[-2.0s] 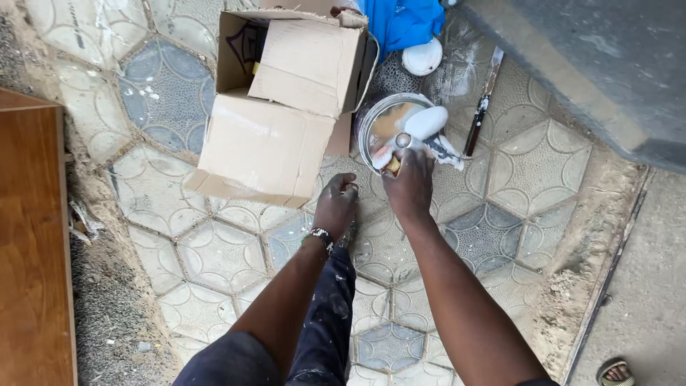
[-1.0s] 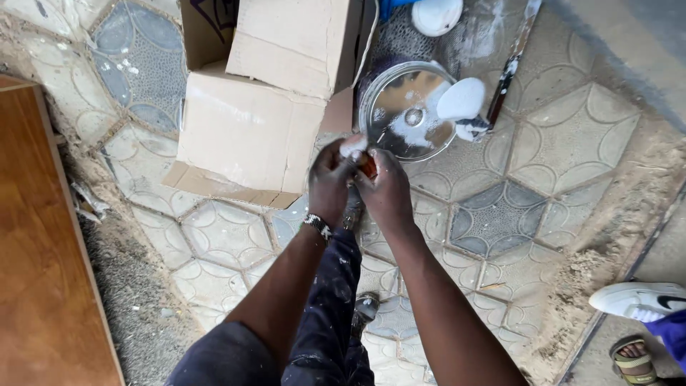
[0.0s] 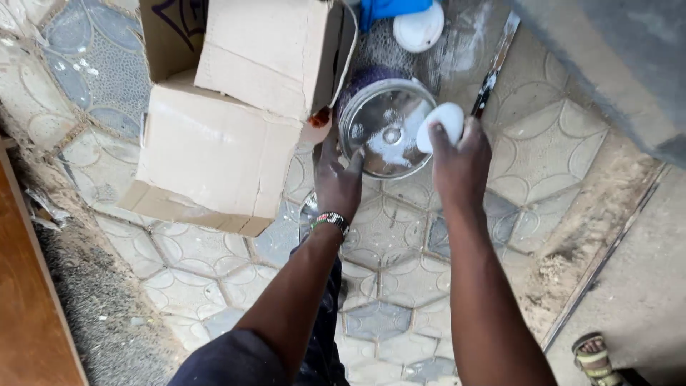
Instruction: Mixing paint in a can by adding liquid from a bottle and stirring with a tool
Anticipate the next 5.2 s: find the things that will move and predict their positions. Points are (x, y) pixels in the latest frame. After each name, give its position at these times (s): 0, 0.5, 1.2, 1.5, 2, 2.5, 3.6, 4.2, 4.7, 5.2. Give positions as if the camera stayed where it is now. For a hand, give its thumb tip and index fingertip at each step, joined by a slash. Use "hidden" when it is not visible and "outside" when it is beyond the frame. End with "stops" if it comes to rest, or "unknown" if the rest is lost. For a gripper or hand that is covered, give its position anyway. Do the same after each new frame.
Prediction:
purple paint can: (384, 120) (381, 121) (380, 125) (386, 124) (373, 149) (340, 218) outside outside outside outside
round metal can lid: (392, 133) (398, 141) (413, 138) (452, 117) (405, 145) (420, 198) outside outside outside outside
white cloth pad: (441, 127) (453, 134) (462, 145) (525, 144) (473, 152) (492, 208) outside outside outside outside
left hand: (366, 149)/(337, 123) (353, 155)/(358, 146) (373, 168)/(374, 154) (415, 172)/(403, 161) (375, 198)/(367, 174) (363, 267)/(347, 246) outside outside outside outside
right hand: (433, 126)/(451, 134) (428, 144)/(453, 117) (435, 153)/(468, 127) (490, 139)/(507, 121) (449, 157)/(460, 137) (472, 198)/(475, 178) outside outside outside outside

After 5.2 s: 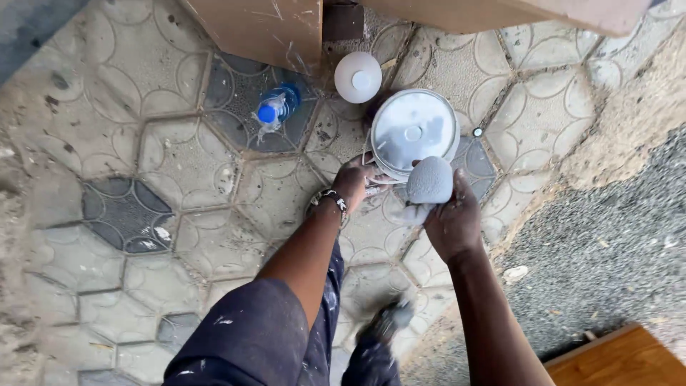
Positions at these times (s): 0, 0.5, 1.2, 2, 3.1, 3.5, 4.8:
white cloth pad: (429, 182) (420, 169) (405, 255) (387, 246) (366, 212) (352, 198) (411, 165)
clear blue plastic bottle: (279, 104) (286, 98) (372, 226) (355, 209) (354, 170) (348, 160) (390, 202)
blue bottle cap: (266, 113) (278, 108) (339, 232) (321, 217) (304, 163) (315, 132) (291, 131)
left hand: (380, 171)/(381, 150) (305, 127)/(288, 96) (361, 205)/(350, 208) (336, 219)/(334, 196) (308, 165)/(311, 163) (322, 132)/(320, 131) (392, 233)/(375, 192)
right hand: (458, 163)/(428, 160) (427, 170)/(425, 130) (374, 251)/(366, 204) (363, 231)/(362, 187) (346, 189)/(360, 150) (338, 174)/(356, 141) (429, 180)/(412, 160)

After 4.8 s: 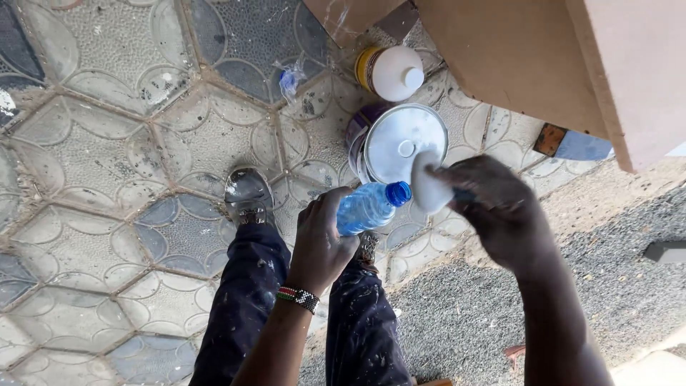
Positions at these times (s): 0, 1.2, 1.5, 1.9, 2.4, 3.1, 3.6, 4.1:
white cloth pad: (430, 182) (439, 176) (444, 192) (421, 191) (433, 178) (433, 194) (441, 212) (431, 218)
clear blue plastic bottle: (364, 208) (357, 206) (357, 205) (358, 205) (386, 220) (371, 221) (393, 242) (369, 227)
left hand: (348, 239)/(352, 191) (341, 237)/(350, 180) (340, 235)/(348, 180) (341, 238)/(349, 183) (365, 257)/(378, 209) (370, 243)/(373, 197) (383, 269)/(382, 239) (359, 245)/(377, 206)
right hand: (440, 205)/(435, 178) (459, 201)/(443, 157) (464, 173)/(448, 190) (432, 193)/(437, 171) (441, 165)/(429, 160) (451, 195)/(438, 188) (449, 198)/(436, 194) (453, 218)/(440, 225)

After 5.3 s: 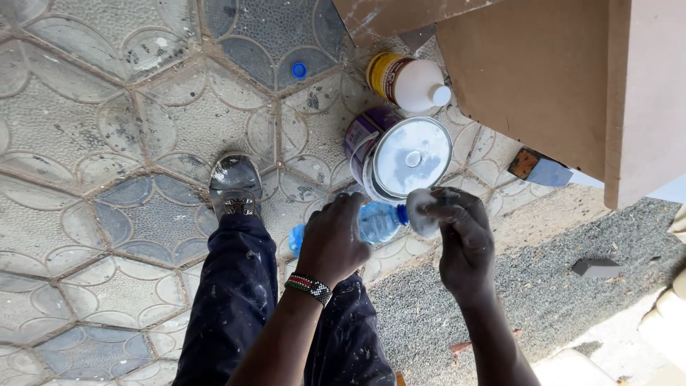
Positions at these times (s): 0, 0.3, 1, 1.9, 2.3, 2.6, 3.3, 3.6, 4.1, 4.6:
white cloth pad: (422, 212) (425, 202) (417, 204) (411, 210) (381, 187) (340, 157) (322, 109) (326, 102) (323, 108) (315, 119)
clear blue plastic bottle: (362, 225) (349, 217) (339, 227) (337, 232) (319, 194) (282, 118) (278, 21) stops
white power bank: hidden hidden hidden hidden hidden hidden (274, 122) (292, 75) (267, 97) (251, 102)
left hand: (355, 243)/(365, 202) (341, 233)/(358, 192) (346, 238)/(360, 199) (347, 239)/(359, 210) (314, 215)/(332, 173) (309, 129)/(280, 94) (274, 99)/(289, 106) (223, 54)/(254, 74) (272, 108)/(273, 108) (255, 113)/(255, 111)
right hand: (444, 213)/(425, 208) (452, 193)/(439, 184) (432, 195)/(423, 191) (421, 212)/(418, 199) (392, 198)/(387, 178) (358, 156)/(359, 149) (328, 123)/(337, 109) (328, 116)/(325, 99) (319, 123)/(319, 109) (326, 122)/(322, 116)

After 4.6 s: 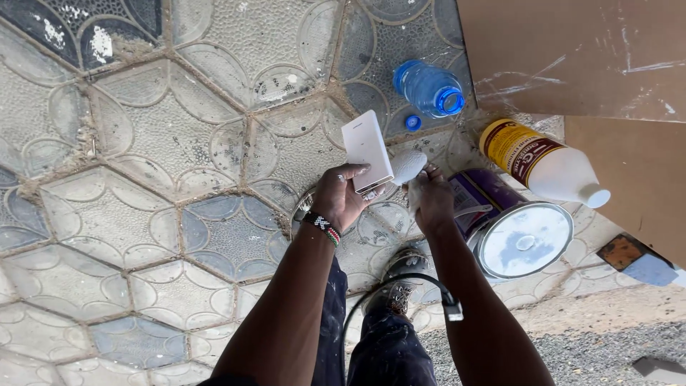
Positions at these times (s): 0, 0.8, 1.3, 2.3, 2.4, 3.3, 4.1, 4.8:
white cloth pad: (408, 167) (443, 199) (591, 246) (564, 252) (553, 251) (513, 249) (525, 258) (525, 258)
blue bottle cap: (413, 122) (413, 122) (413, 122) (413, 122) (413, 122) (413, 122) (413, 122) (427, 129)
white power bank: (367, 151) (378, 204) (479, 268) (479, 273) (475, 271) (469, 251) (412, 210) (371, 153)
left hand: (370, 164)/(366, 158) (360, 196)/(365, 205) (472, 242)/(483, 220) (480, 245)/(480, 222) (475, 244)/(475, 222) (503, 254)/(468, 250) (431, 197)/(420, 202) (376, 140)/(370, 145)
right hand: (420, 172)/(417, 165) (459, 214)/(443, 210) (572, 260)/(584, 259) (553, 267)/(568, 261) (546, 269)/(555, 263) (511, 283)/(557, 253) (465, 211)/(477, 189) (430, 135)/(432, 123)

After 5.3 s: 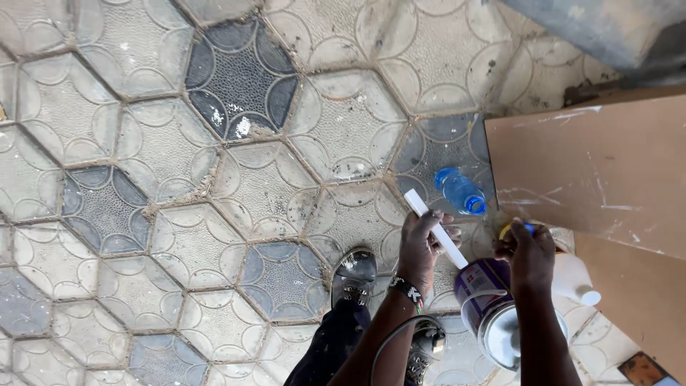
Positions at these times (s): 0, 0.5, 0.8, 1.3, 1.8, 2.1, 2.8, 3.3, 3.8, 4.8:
clear blue plastic bottle: (459, 191) (459, 191) (459, 191) (458, 181) (457, 180) (460, 181) (464, 178) (462, 178) (462, 182) (481, 251)
blue bottle cap: (527, 228) (523, 213) (486, 199) (480, 197) (477, 196) (481, 195) (485, 194) (481, 196) (480, 196) (500, 252)
white power bank: (435, 228) (445, 225) (442, 217) (450, 212) (447, 209) (451, 212) (455, 212) (455, 211) (454, 212) outside
left hand: (439, 212)/(438, 214) (452, 210)/(447, 206) (452, 205)/(448, 193) (458, 205)/(460, 192) (453, 199)/(455, 190) (455, 203)/(454, 195) (465, 199)/(465, 194) (462, 200)/(462, 193) (465, 194)/(466, 189) outside
right hand: (514, 220)/(517, 229) (514, 212)/(520, 198) (491, 208)/(485, 187) (480, 205)/(498, 202) (481, 214)/(493, 202) (472, 201)/(495, 210) (480, 204)/(497, 214) (483, 214)/(498, 206) (475, 206)/(492, 206) outside

